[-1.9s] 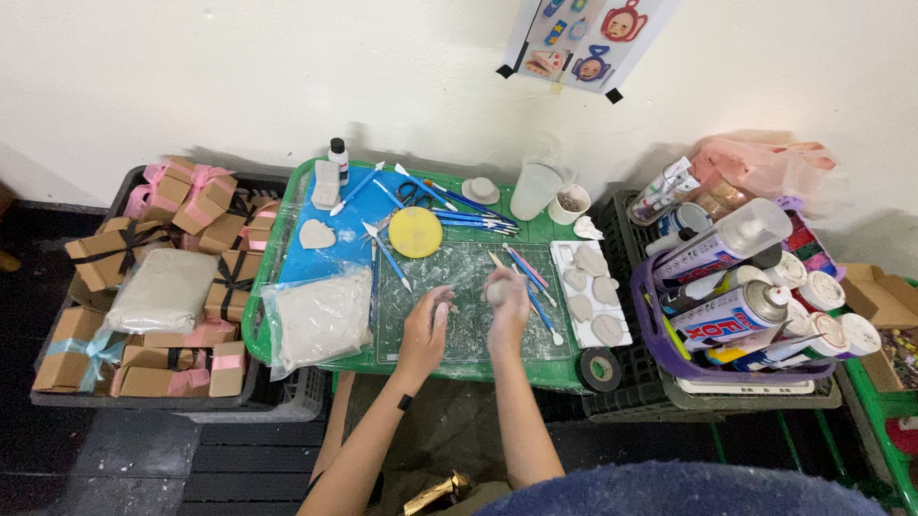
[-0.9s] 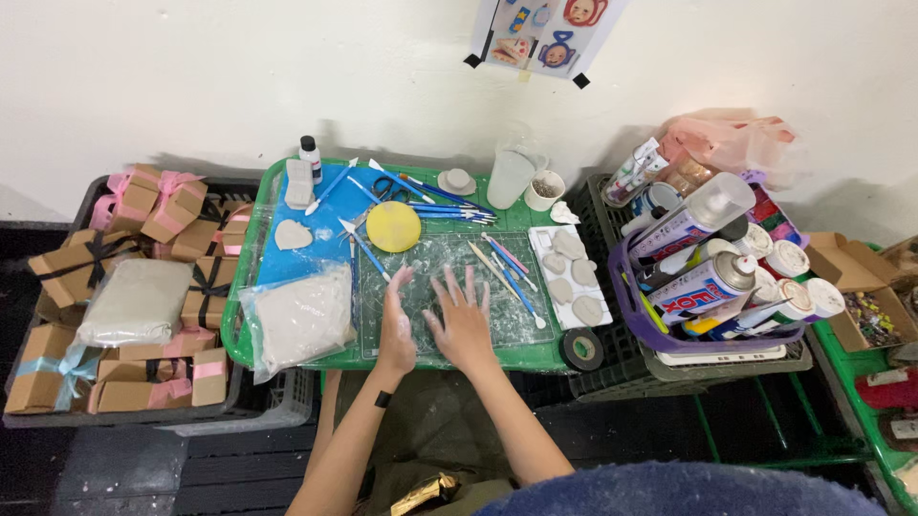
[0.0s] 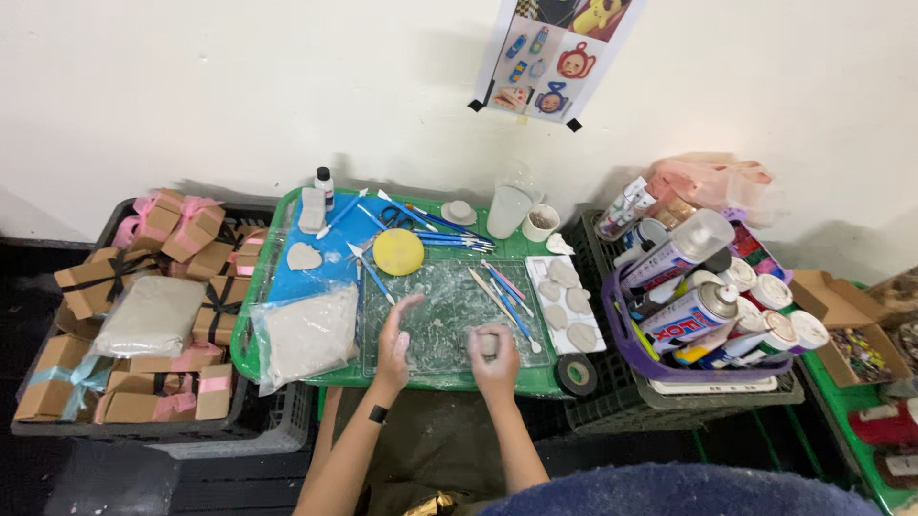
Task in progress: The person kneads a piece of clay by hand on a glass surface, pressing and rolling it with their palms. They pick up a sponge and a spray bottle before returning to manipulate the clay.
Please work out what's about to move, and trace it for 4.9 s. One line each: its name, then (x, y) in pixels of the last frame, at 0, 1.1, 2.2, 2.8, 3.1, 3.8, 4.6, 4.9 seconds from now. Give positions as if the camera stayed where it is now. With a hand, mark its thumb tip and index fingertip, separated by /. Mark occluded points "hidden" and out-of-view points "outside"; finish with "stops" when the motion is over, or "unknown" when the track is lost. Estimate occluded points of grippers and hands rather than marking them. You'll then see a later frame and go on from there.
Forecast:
gray lump of clay: (488, 345) (432, 428) (523, 362) (451, 319) (453, 326) (455, 329) (610, 330) (575, 343)
blue sculpting tool with white blade tip: (373, 275) (373, 275) (373, 275) (365, 252) stops
left hand: (405, 331)/(415, 298) (388, 371)/(429, 333) (427, 343)/(417, 306) (424, 292)/(407, 267) (429, 301)/(422, 287) (412, 324)/(432, 315) (412, 331)/(422, 308) (403, 320)/(416, 304)
right hand: (466, 339)/(476, 334) (423, 435)/(421, 383) (536, 331)/(521, 352) (448, 326)/(450, 301) (440, 333)/(450, 314) (482, 315)/(458, 315) (666, 336)/(624, 334) (564, 326)/(566, 314)

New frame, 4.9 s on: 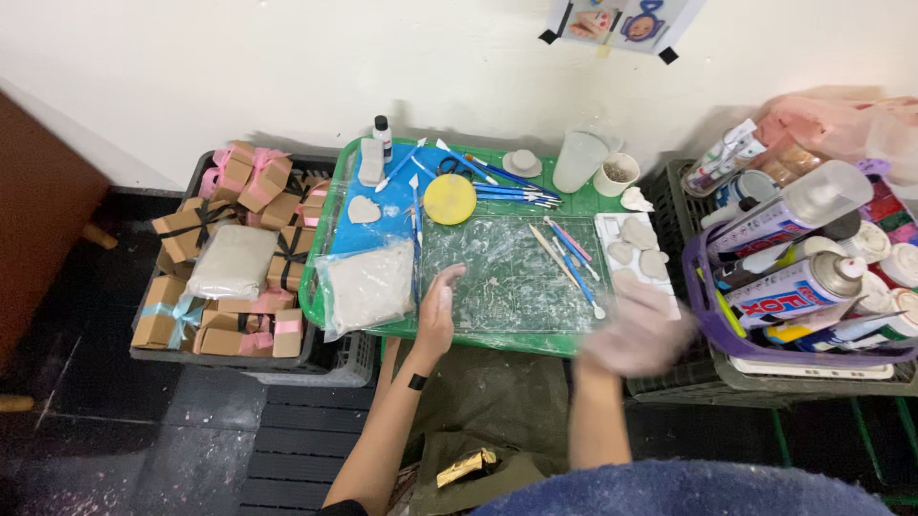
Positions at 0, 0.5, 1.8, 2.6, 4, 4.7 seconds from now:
gray lump of clay: (635, 333) (503, 290) (488, 312) (504, 282) (542, 305) (529, 309)
left hand: (449, 287)/(463, 271) (449, 287)/(457, 267) (450, 294)/(456, 271) (455, 287)/(465, 272) (466, 295)/(473, 275) (531, 335)/(534, 300)
right hand: (624, 312)/(628, 298) (500, 299)/(509, 273) (478, 320)/(483, 294) (550, 272)/(515, 263) (575, 281)/(547, 312) (547, 298)/(515, 288)

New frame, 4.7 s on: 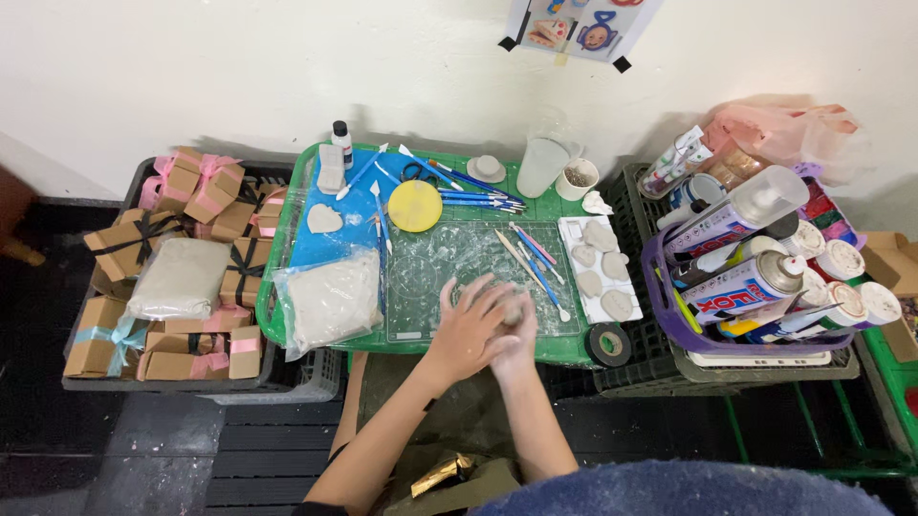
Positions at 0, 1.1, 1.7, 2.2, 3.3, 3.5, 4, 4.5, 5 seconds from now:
gray lump of clay: (509, 311) (469, 299) (486, 273) (513, 255) (472, 268) (469, 269) (470, 266) (463, 256) (461, 266)
left hand: (513, 337)/(514, 302) (450, 312)/(448, 282) (474, 286)/(474, 263) (460, 282)/(466, 269) (468, 272)/(468, 263) (467, 271)/(465, 266) (470, 279)/(464, 260) (456, 265)/(453, 255) (454, 263)/(452, 269)
right hand: (526, 299)/(494, 291) (461, 312)/(472, 283) (494, 275)/(486, 257) (507, 259)/(506, 247) (470, 278)/(469, 261) (470, 275)/(469, 261) (474, 272)/(471, 261) (468, 262)/(466, 252) (468, 263)/(460, 263)

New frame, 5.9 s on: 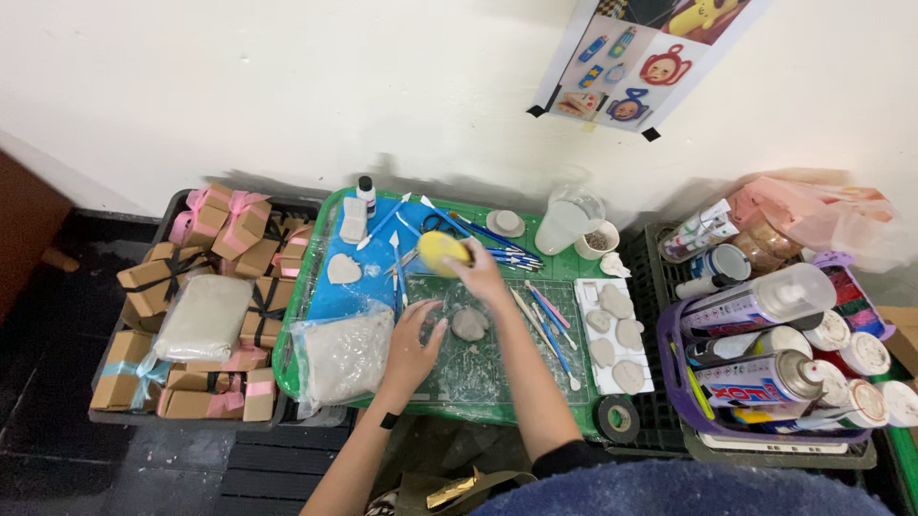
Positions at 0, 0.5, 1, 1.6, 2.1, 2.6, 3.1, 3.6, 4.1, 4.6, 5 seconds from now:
round yellow sponge: (442, 254) (604, 191) (568, 193) (593, 186) (593, 191) (587, 194) (598, 191) (478, 292) (488, 287) (487, 290) (526, 282)
left hand: (444, 324)/(440, 303) (462, 321)/(462, 302) (461, 317)/(463, 299) (461, 318)/(462, 301) (460, 318)/(460, 302) (459, 318)/(459, 302) (449, 315)/(456, 301) (439, 316)/(442, 296) (438, 318)/(443, 301) (449, 322)/(449, 305) (477, 344)/(463, 301)
right hand: (443, 259)/(451, 245) (605, 197)/(613, 170) (562, 197)/(570, 184) (598, 173)/(599, 162) (611, 159)/(596, 173) (610, 145)/(596, 171) (594, 178)/(604, 161) (487, 266)/(473, 273) (492, 261)/(481, 276) (497, 260)/(483, 273) (550, 248)/(532, 252)

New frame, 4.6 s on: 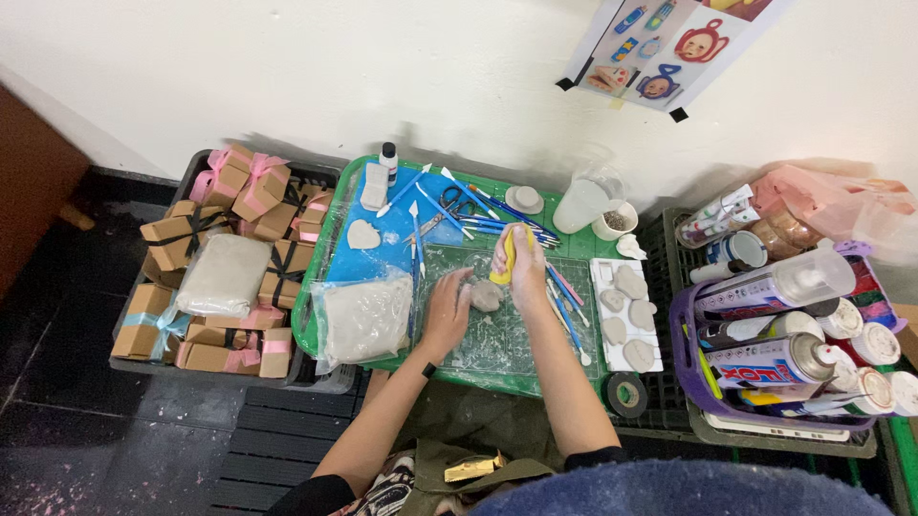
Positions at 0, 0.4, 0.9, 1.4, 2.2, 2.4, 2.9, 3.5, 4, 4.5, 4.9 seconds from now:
gray lump of clay: (485, 295) (484, 296) (485, 290) (488, 291) (489, 289) (489, 289) (488, 290) (484, 294) (482, 317) (517, 326) (511, 313)
round yellow sponge: (508, 257) (546, 251) (637, 141) (638, 140) (637, 140) (630, 145) (613, 154) (451, 239) stops
left hand: (467, 287)/(468, 270) (493, 311)/(481, 268) (494, 308)/(483, 267) (495, 308)/(483, 269) (496, 306)/(484, 266) (496, 306)/(483, 266) (495, 307)/(483, 267) (493, 315)/(475, 273) (485, 325)/(471, 276) (495, 340)/(479, 291) (475, 325)/(475, 292)
right hand: (519, 228)/(505, 240) (573, 218)/(555, 222) (654, 117)/(640, 126) (638, 122)/(626, 129) (646, 121)/(620, 143) (640, 127)/(618, 155) (633, 128)/(620, 134) (478, 238)/(492, 210) (475, 321)/(486, 306) (545, 299)/(523, 320) (539, 287)/(519, 306)

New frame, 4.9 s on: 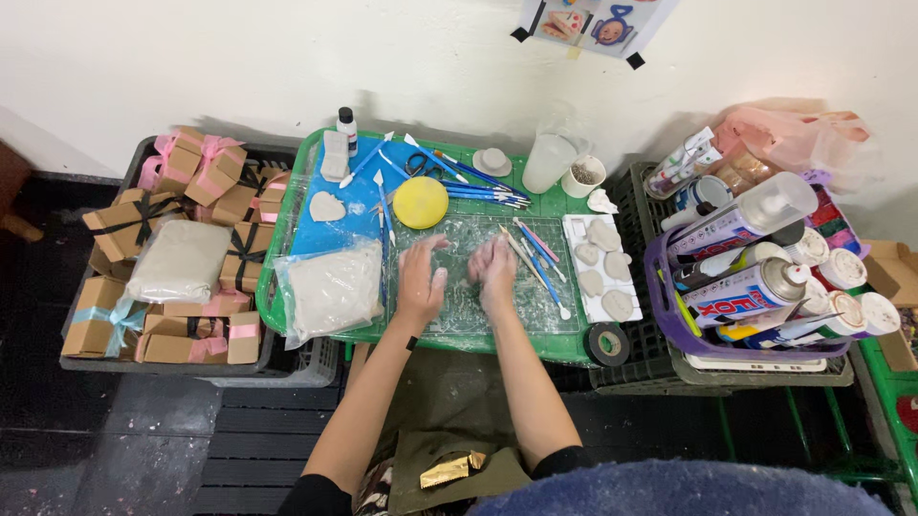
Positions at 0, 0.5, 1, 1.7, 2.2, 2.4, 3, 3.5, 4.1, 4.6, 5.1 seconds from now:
gray lump of clay: (483, 264) (455, 271) (454, 269) (453, 274) (482, 277) (470, 269) (498, 276) (463, 268) (448, 268) (448, 271) (445, 261)
left hand: (445, 269)/(442, 237) (426, 249)/(432, 238) (453, 281)/(448, 256) (442, 273)/(437, 259) (482, 291)/(475, 256) (486, 314)/(492, 274) (424, 281)/(427, 261) (426, 286)/(429, 264) (447, 286)/(437, 263) (442, 280)/(441, 265) (436, 265)/(430, 260)
right hand: (508, 234)/(491, 256) (461, 270)/(466, 247) (457, 285)/(457, 261) (454, 281)/(460, 268) (487, 264)/(481, 244) (488, 257)/(475, 249) (528, 233)/(511, 265) (485, 245)/(475, 254) (458, 282)/(461, 270) (452, 283)/(447, 261) (453, 266)/(450, 252)

